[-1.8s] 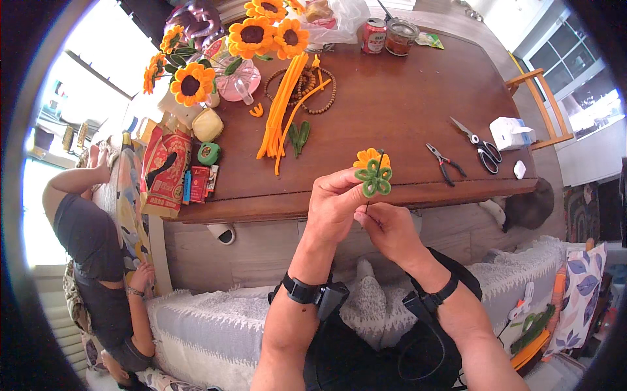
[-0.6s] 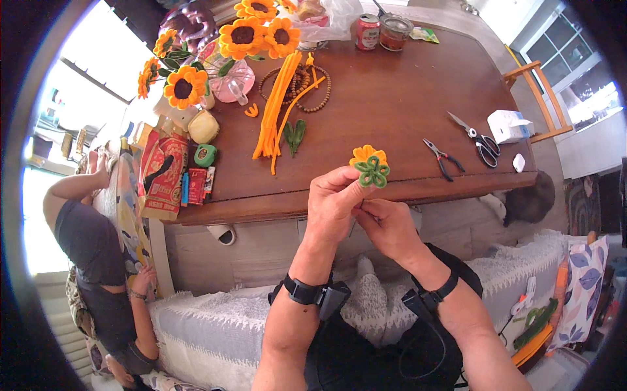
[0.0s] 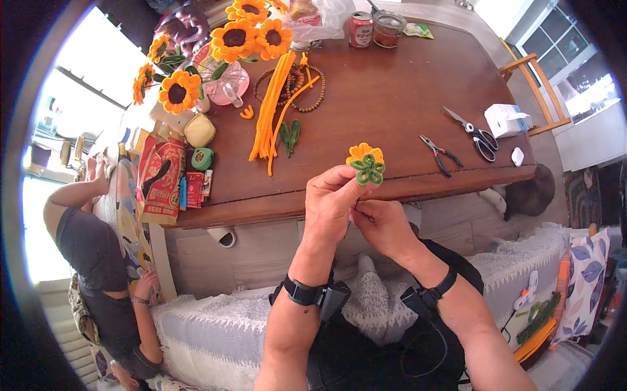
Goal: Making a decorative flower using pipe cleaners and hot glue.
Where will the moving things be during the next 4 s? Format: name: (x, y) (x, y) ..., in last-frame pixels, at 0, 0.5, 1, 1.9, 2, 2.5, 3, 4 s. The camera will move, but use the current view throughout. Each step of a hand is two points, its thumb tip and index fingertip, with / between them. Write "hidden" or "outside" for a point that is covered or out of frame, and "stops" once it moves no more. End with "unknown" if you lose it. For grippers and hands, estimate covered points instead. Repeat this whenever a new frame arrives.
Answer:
green pipe-cleaner calyx on wire stem: (368, 170) (365, 171) (398, 205) (457, 297) (454, 302) (470, 309) (472, 315) (487, 321)
white hot glue gun: (528, 290) (528, 290) (528, 290) (528, 290) (528, 290) (528, 290) (529, 288) (553, 313)
left hand: (365, 177)/(367, 174) (367, 177)/(369, 176) (389, 212)/(388, 206) (443, 306)/(443, 298) (444, 309)/(445, 303) (463, 316)/(468, 309) (464, 322)/(469, 317) (480, 327)/(483, 323)
right hand: (353, 213)/(353, 211) (350, 218)/(350, 213) (382, 272)/(389, 262) (507, 344)/(509, 330) (535, 345)/(536, 332) (524, 329)/(519, 330) (511, 284)/(511, 294) (546, 311)/(540, 303)

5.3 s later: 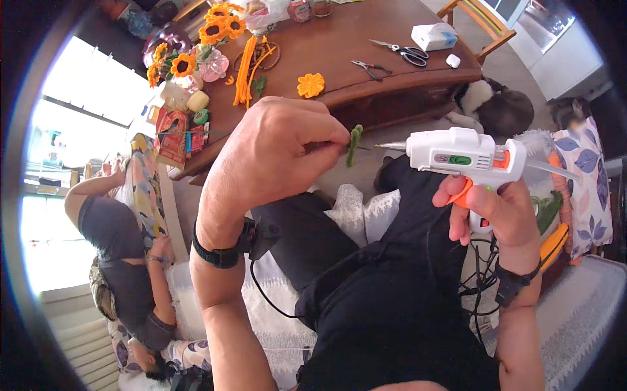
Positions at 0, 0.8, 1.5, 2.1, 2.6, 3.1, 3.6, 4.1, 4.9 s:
green pipe-cleaner calyx on wire stem: (354, 146) (363, 163) (368, 167) (369, 165) (368, 165) (368, 164) (368, 162) (365, 158) (364, 154)
white hot glue gun: (465, 161) (454, 190) (447, 190) (449, 184) (438, 189) (429, 191) (423, 196) (426, 196) (421, 195)
left hand: (331, 143)/(336, 137) (321, 171)/(332, 161) (333, 180)/(337, 169) (335, 181)/(338, 168) (335, 180)/(335, 170) (334, 181)/(335, 171) (331, 185)/(335, 172) (332, 179)/(331, 174) (329, 177)/(329, 170)
right hand: (471, 188)/(447, 166) (475, 209)/(451, 171) (467, 206)/(447, 187) (466, 204)/(448, 179) (462, 205)/(447, 190) (460, 206)/(451, 202) stops

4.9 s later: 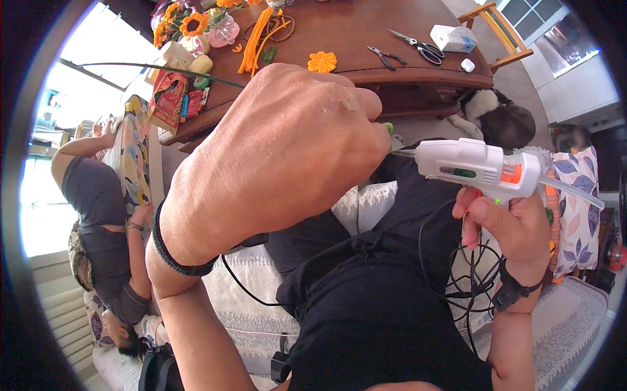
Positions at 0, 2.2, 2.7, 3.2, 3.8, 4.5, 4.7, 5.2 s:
green pipe-cleaner calyx on wire stem: (389, 130) (381, 150) (381, 150) (379, 150) (381, 148) (384, 147) (383, 149) (379, 151)
right hand: (473, 200)/(466, 199) (468, 202)/(462, 197) (469, 202)/(454, 177) stops

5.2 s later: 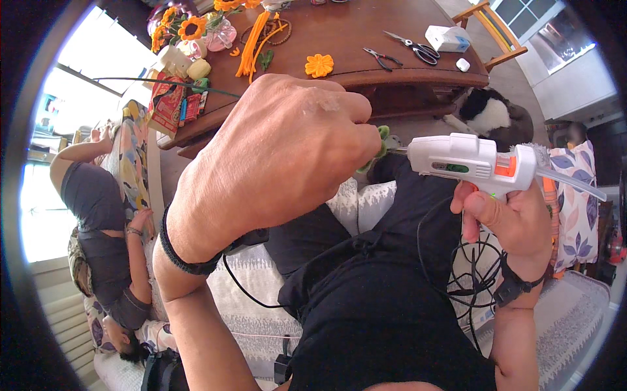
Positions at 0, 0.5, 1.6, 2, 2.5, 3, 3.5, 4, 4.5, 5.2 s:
green pipe-cleaner calyx on wire stem: (380, 148) (375, 147) (373, 147) (375, 149) (374, 146) (339, 82) (323, 87) (353, 65) (358, 68) (360, 72)
white hot glue gun: (470, 166) (471, 165) (477, 164) (479, 166) (483, 166) (503, 161) (532, 120) (536, 76) (446, 54) (462, 60)
left hand: (344, 146)/(350, 142) (335, 144)/(350, 138) (344, 149)/(358, 140) (345, 149)/(359, 143) (348, 147)/(361, 140) (324, 93)/(328, 84) (314, 93)/(314, 87) (344, 70)/(342, 69) (352, 73)/(353, 74) (355, 79)/(356, 81)
right hand: (470, 196)/(458, 171) (471, 195)/(463, 191) (475, 192)/(463, 200) (476, 192)/(464, 197) (480, 194)/(466, 196) (494, 187)/(468, 175) (512, 148)/(475, 149) (504, 115)/(477, 122) (441, 94)/(428, 109) (447, 99)/(435, 111)

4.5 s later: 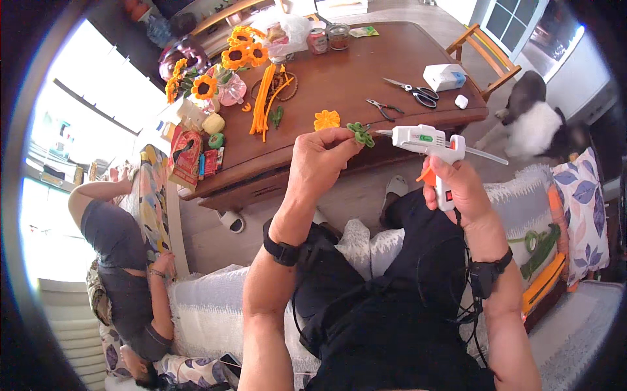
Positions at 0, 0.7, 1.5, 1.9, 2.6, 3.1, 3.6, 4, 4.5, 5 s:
green pipe-cleaner calyx on wire stem: (361, 135) (362, 140) (269, 118) (275, 114) (313, 117) (328, 111) (366, 117) (398, 157) (412, 198) (409, 198)
white hot glue gun: (430, 146) (444, 147) (484, 162) (535, 184) (565, 263) (565, 265) (563, 277) stops
left hand: (356, 141)/(357, 140) (358, 149)/(359, 149) (267, 127)/(269, 128) (272, 122)/(274, 124) (308, 126)/(308, 126) (323, 117)/(323, 121) (360, 127)/(359, 133) (396, 166)/(399, 169) (408, 211)/(412, 202) (407, 213)/(411, 198)
right hand: (436, 156)/(426, 168) (443, 157)/(433, 167) (465, 169)/(456, 170) (503, 176)/(487, 180) (537, 262)/(531, 265) (529, 269)/(528, 279) (537, 237)/(542, 226) (373, 232)/(374, 213) (385, 220)/(381, 208) (386, 215)/(385, 212)

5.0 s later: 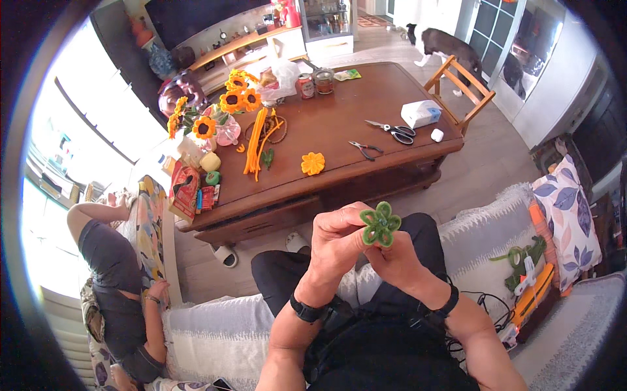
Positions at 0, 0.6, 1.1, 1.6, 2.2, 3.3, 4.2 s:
green pipe-cleaner calyx on wire stem: (380, 225) (376, 221) (375, 226) (374, 228) (370, 231) (368, 230) (356, 231)
left hand: (374, 235)/(378, 223) (374, 231)/(376, 221) (370, 237)/(373, 226) (370, 238)/(372, 228) (364, 240)/(366, 236) (363, 242)/(364, 236) (346, 239)/(352, 233)
right hand: (363, 242)/(362, 239) (360, 242)/(353, 233) (361, 244)/(354, 237) (361, 246)/(353, 240) (358, 247)/(353, 244) (354, 250)/(350, 245) (352, 252)/(348, 241)

